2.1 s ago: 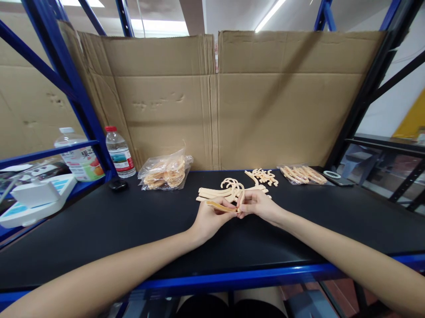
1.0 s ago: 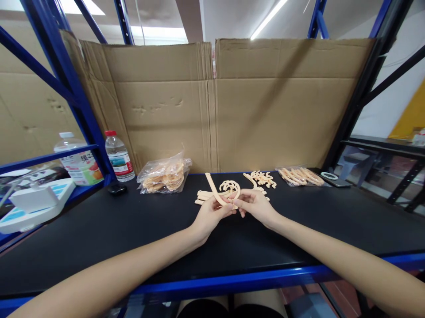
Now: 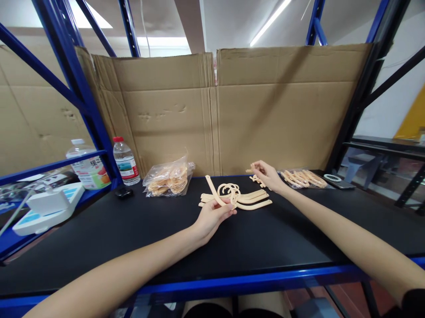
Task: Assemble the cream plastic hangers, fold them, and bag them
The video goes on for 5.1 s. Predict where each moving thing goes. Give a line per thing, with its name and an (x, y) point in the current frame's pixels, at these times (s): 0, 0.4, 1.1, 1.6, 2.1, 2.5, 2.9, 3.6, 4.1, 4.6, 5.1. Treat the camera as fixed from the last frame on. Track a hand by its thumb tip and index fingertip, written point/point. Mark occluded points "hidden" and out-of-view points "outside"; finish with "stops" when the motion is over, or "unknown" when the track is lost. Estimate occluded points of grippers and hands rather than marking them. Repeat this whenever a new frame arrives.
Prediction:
cream plastic hanger with hook: (227, 203) (227, 203) (229, 208) (230, 209) (230, 211) (229, 211) (231, 210) (223, 196) (237, 199) (240, 213) (237, 210)
curved cream hanger arm: (254, 171) (237, 184) (240, 187) (241, 190) (241, 195) (237, 193) (239, 190) (247, 198) (253, 198) (257, 215) (253, 213)
left hand: (236, 204)/(232, 202) (237, 207)/(232, 203) (240, 212)/(235, 210) (241, 216)/(234, 212) (237, 219)/(232, 212) (236, 216)/(229, 211) (240, 215)/(235, 210) (219, 191)/(218, 191) (211, 200)/(209, 196) (213, 217)/(211, 216) (212, 210)/(213, 208)
right hand: (253, 169)/(250, 169) (249, 189)/(246, 188) (239, 207)/(236, 198) (238, 209)/(235, 201) (237, 216)/(237, 209) (235, 216)/(240, 212) (234, 213)/(243, 209) (254, 201)/(255, 196) (264, 208)/(264, 204) (268, 214)/(268, 211) (264, 211)/(259, 205)

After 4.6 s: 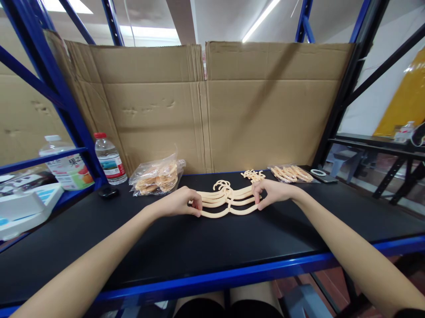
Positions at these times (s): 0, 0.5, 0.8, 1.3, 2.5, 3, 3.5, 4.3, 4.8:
cream plastic hanger with hook: (228, 209) (225, 206) (225, 207) (220, 200) (220, 187) (219, 187) stops
curved cream hanger arm: (245, 211) (242, 209) (236, 211) hidden hidden hidden (236, 191) stops
cream plastic hanger with hook: (227, 201) (227, 201) (225, 202) (220, 195) (219, 184) stops
cream plastic hanger with hook: (226, 197) (226, 197) (225, 197) (220, 191) (219, 181) stops
cream plastic hanger with hook: (225, 193) (225, 193) (224, 193) (220, 187) (219, 177) stops
left hand: (202, 215)/(201, 214) (201, 208)/(203, 206) (223, 216)/(222, 197) (220, 209)/(217, 192) unknown
right hand: (256, 210)/(257, 206) (253, 207)/(249, 201) (230, 215)/(229, 193) (226, 203)/(227, 189) (228, 189)/(226, 191) (228, 189)/(226, 189) (267, 167)/(263, 169) (267, 176)/(261, 175) (264, 176)/(260, 177)

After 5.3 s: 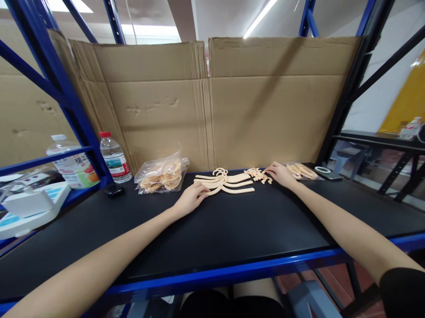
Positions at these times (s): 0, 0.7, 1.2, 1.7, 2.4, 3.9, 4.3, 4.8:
small notched cream hanger extension: (268, 171) (278, 162) (251, 169) (259, 172) (252, 174) (256, 171) (257, 169) (259, 167)
right hand: (268, 170)/(264, 172) (275, 161)/(272, 162) (253, 179)/(252, 176) (251, 185)/(252, 182) (249, 185)/(252, 187) (247, 183)/(252, 184) (249, 182)/(253, 182) (250, 179)/(254, 180)

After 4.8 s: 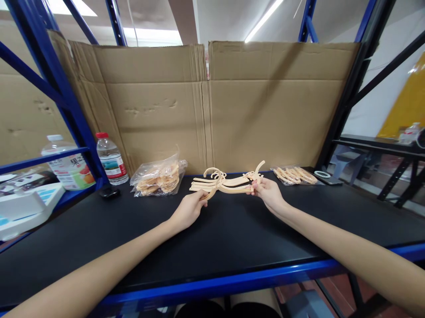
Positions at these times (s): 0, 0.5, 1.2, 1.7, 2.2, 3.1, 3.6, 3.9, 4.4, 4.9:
cream plastic hanger with hook: (217, 187) (210, 182) (220, 203) (222, 209) (221, 207) stops
curved cream hanger arm: (236, 191) (233, 188) (240, 212) (244, 213) (242, 210) stops
small notched cream hanger extension: (258, 171) (261, 175) (271, 205) (276, 205) (275, 206) (275, 206) (273, 206) (272, 206) stops
left hand: (203, 200)/(207, 205) (200, 197)/(202, 200) (207, 213)/(206, 214) (199, 215)/(200, 216) (196, 208)/(197, 208) (197, 201)/(197, 201) (194, 214)/(191, 212) (193, 213)/(190, 212) (193, 205)/(190, 206) (190, 194)/(191, 191)
right hand: (249, 183)/(253, 185) (251, 182)/(254, 179) (281, 206)/(273, 202) (289, 205)/(285, 205) (272, 196)/(276, 195) (264, 184)/(269, 187) (272, 206)/(274, 205) (271, 205)/(274, 204) (266, 193)/(270, 195) (266, 181)/(268, 184)

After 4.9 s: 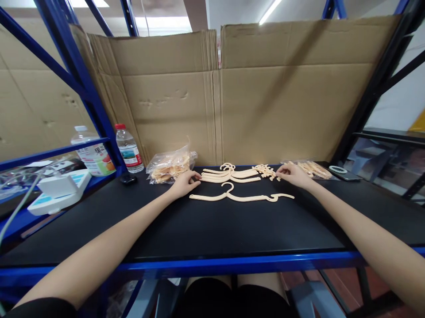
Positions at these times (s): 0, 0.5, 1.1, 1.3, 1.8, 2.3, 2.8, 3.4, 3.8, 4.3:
cream plastic hanger with hook: (229, 178) (229, 178) (231, 177) (231, 175) (229, 157) (231, 172) stops
small notched cream hanger extension: (277, 176) (279, 175) (282, 177) (284, 176) (282, 176) (280, 166) (272, 171) (271, 173) (270, 169) (267, 172)
left hand: (200, 183)/(201, 180) (203, 182)/(204, 180) (207, 180)/(205, 181) (206, 178)/(204, 178) (205, 174)/(199, 174) (206, 181)/(198, 180) stops
right hand: (276, 173)/(277, 177) (279, 176)/(277, 177) (277, 174)/(277, 177) (282, 176)/(281, 177) (280, 180)/(291, 183) (265, 174)/(267, 175) (265, 180)/(268, 180) (263, 181)/(267, 181) stops

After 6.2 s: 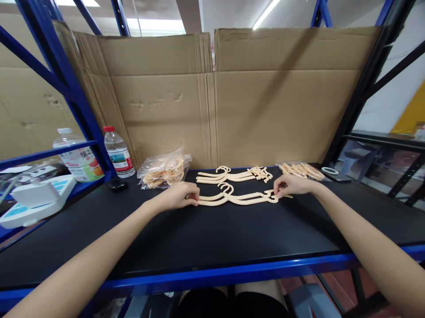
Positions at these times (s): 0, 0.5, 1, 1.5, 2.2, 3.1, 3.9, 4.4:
left hand: (198, 204)/(195, 204) (193, 203)/(194, 197) (196, 202)/(201, 200) (189, 190)/(190, 193) (187, 191)/(188, 197) (187, 189)/(190, 193) (197, 184)/(203, 181) (198, 187)/(201, 188)
right hand: (275, 198)/(277, 197) (269, 194)/(270, 193) (263, 201)/(262, 198) (264, 183)/(263, 184) (265, 176)/(267, 180) (274, 174)/(271, 176) (272, 179)/(267, 177) (272, 179)/(269, 181)

